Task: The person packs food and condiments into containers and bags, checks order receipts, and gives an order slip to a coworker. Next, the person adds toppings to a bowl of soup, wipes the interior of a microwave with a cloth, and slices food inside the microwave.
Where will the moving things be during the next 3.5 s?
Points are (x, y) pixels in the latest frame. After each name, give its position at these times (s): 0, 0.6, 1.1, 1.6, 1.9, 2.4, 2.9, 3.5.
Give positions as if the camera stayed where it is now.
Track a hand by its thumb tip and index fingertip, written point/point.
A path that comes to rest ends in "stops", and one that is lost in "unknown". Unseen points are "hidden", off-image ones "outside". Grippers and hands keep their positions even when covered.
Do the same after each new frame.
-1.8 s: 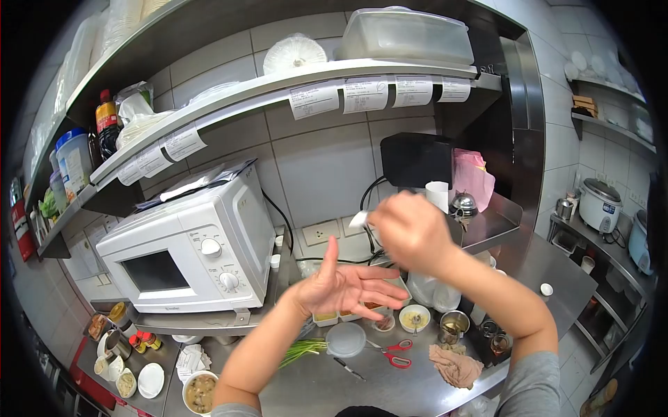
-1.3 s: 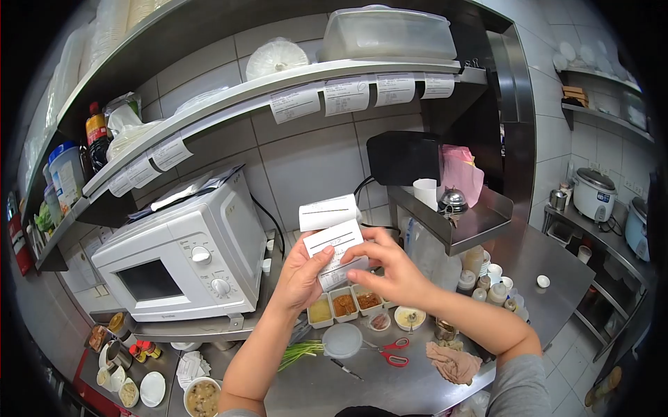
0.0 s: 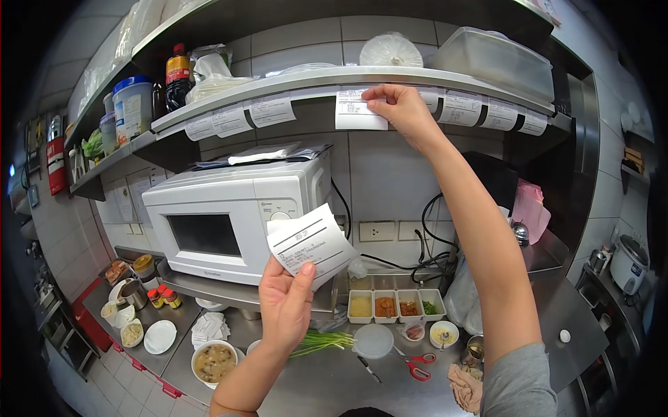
white printed order slip: (336, 261) (282, 369) outside hidden hidden hidden hidden hidden
white printed order slip: (307, 242) (353, 286) outside hidden hidden hidden hidden hidden
left hand: (305, 265)/(298, 234) (329, 287)/(349, 292) outside unknown
right hand: (372, 107)/(367, 105) (374, 317)/(365, 313) outside unknown

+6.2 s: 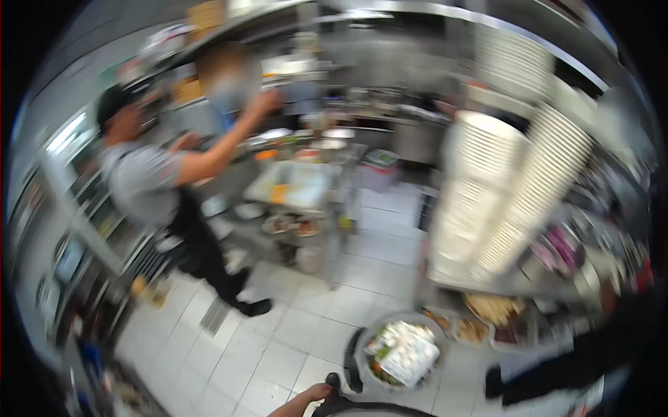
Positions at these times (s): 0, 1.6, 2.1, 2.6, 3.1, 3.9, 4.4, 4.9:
left hand: (330, 391)/(331, 388) outside/(354, 416) outside unknown

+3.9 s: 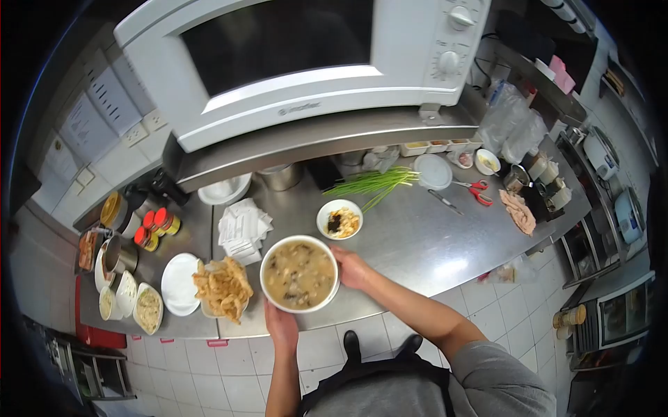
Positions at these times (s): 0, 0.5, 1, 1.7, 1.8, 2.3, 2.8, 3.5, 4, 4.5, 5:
large white bowl of soup on a plate: (300, 274) (396, 281) (459, 243) (460, 240) stops
left hand: (271, 299)/(273, 284) (382, 298)/(373, 287) (449, 263)/(436, 251) (451, 268)/(438, 241) (449, 269)/(438, 241) unknown
right hand: (329, 248)/(317, 247) (421, 254)/(407, 254) (480, 227)/(468, 227) (487, 239)/(472, 228) (488, 238)/(473, 229) unknown

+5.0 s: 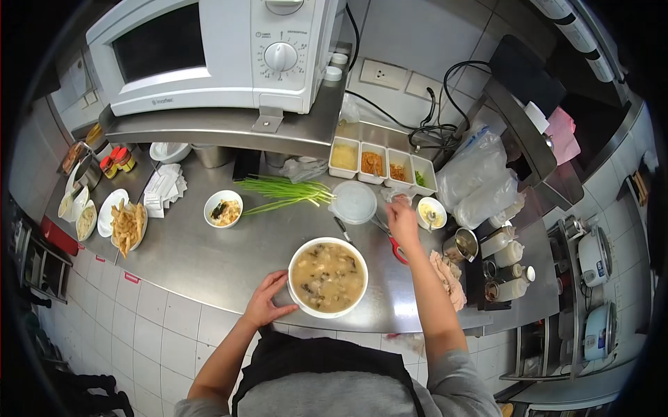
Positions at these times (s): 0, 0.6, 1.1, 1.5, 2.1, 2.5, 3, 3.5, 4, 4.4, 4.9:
pinch of chopped scallions: hidden hidden hidden hidden (345, 242) (334, 255) (321, 266) stops
pinch of fried brown garnish: hidden hidden hidden hidden hidden hidden hidden hidden hidden (393, 172) (329, 282)
left hand: (296, 308)/(291, 276) (295, 303)/(290, 275) (294, 301)/(291, 276) (293, 299)/(290, 277) (274, 238)/(276, 231) (292, 189)/(292, 181) (262, 211)/(264, 205) (218, 280)/(222, 273) (224, 283)/(225, 281) (224, 282)/(227, 280) (210, 219)/(210, 220)
right hand: (389, 210)/(388, 206) (349, 164)/(349, 162) (409, 163)/(410, 163) (421, 181)/(419, 180) (349, 244)/(344, 239) (337, 257)/(333, 250) (329, 255)/(321, 249) (381, 194)/(375, 189) (395, 169)/(395, 168) (392, 172)/(392, 169) (328, 279)/(320, 271)

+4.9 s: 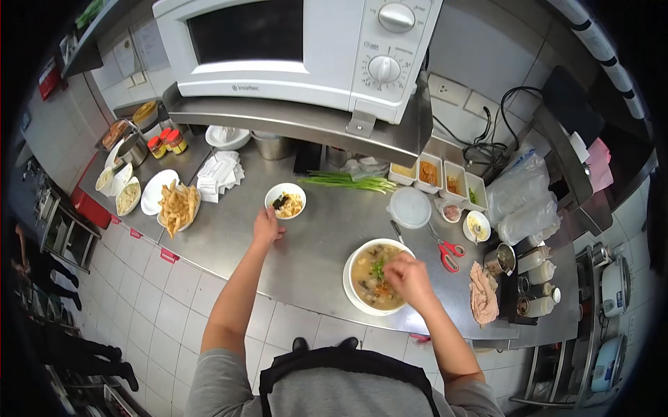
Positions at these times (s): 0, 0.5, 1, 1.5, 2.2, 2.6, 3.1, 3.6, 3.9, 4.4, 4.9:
small white bowl of toppings: (285, 201) (248, 210) (231, 208) stops
peach cleaning cloth: (483, 293) (483, 281) (497, 290) (419, 241) (301, 219) (310, 174) (244, 109) (392, 142) (387, 136) (343, 213) (297, 71)
white microwave door with dark window: (247, 32) (247, 32) (247, 32) (247, 32) (247, 32) (247, 32) (247, 32) (247, 34) (243, 36) (131, 110) (119, 121)
left hand: (271, 209)/(270, 210) (235, 216)/(239, 219) (213, 237)/(211, 232) (200, 279)/(204, 271) (198, 305)/(202, 298) (210, 286)/(215, 275) (210, 238)/(218, 225) (377, 110)/(307, 36) (375, 101)/(314, 31) (171, 219)/(110, 205) (118, 243)/(82, 223)
right hand: (390, 278)/(384, 270) (487, 295)/(490, 294) (515, 279)/(517, 281) (497, 193)/(481, 186) (290, 220)/(296, 207) (306, 165)/(311, 153) (236, 132)/(238, 108) (391, 169)/(389, 140) (382, 163)/(384, 132) (349, 193)/(336, 178) (285, 81)/(297, 46)

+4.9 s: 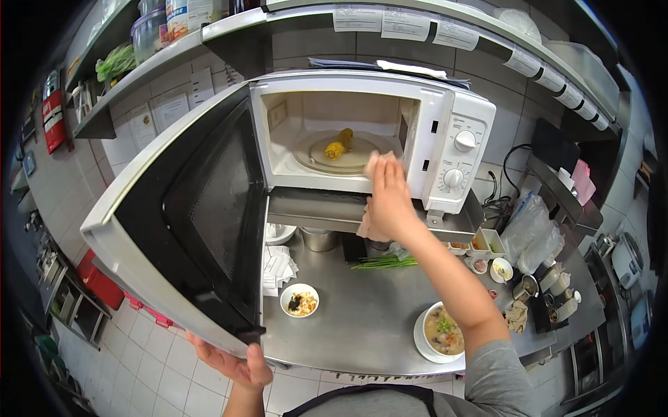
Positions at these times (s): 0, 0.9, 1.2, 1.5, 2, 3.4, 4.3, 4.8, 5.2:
peach cleaning cloth: (375, 177) (341, 181) (298, 188) (358, 199) (353, 202) (240, 164) (228, 325) (289, 219) (364, 340)
white microwave door with dark window: (198, 214) (185, 213) (189, 211) (188, 210) (194, 209) (177, 215) (184, 203) (188, 205) (230, 183)
left hand: (250, 348)/(188, 329) (211, 353)/(174, 325) (210, 351)/(174, 322) (214, 353)/(179, 322) (220, 352)/(182, 318) (170, 333)/(149, 296) (178, 335)/(157, 300) (179, 344)/(158, 322) (342, 331)/(356, 319)
right hand: (380, 190)/(387, 160) (337, 195)/(326, 183) (288, 204)/(273, 196) (355, 212)/(340, 202) (324, 225)/(340, 203) (238, 188)/(237, 158) (244, 329)/(231, 317) (294, 237)/(290, 221) (443, 314)/(439, 311)

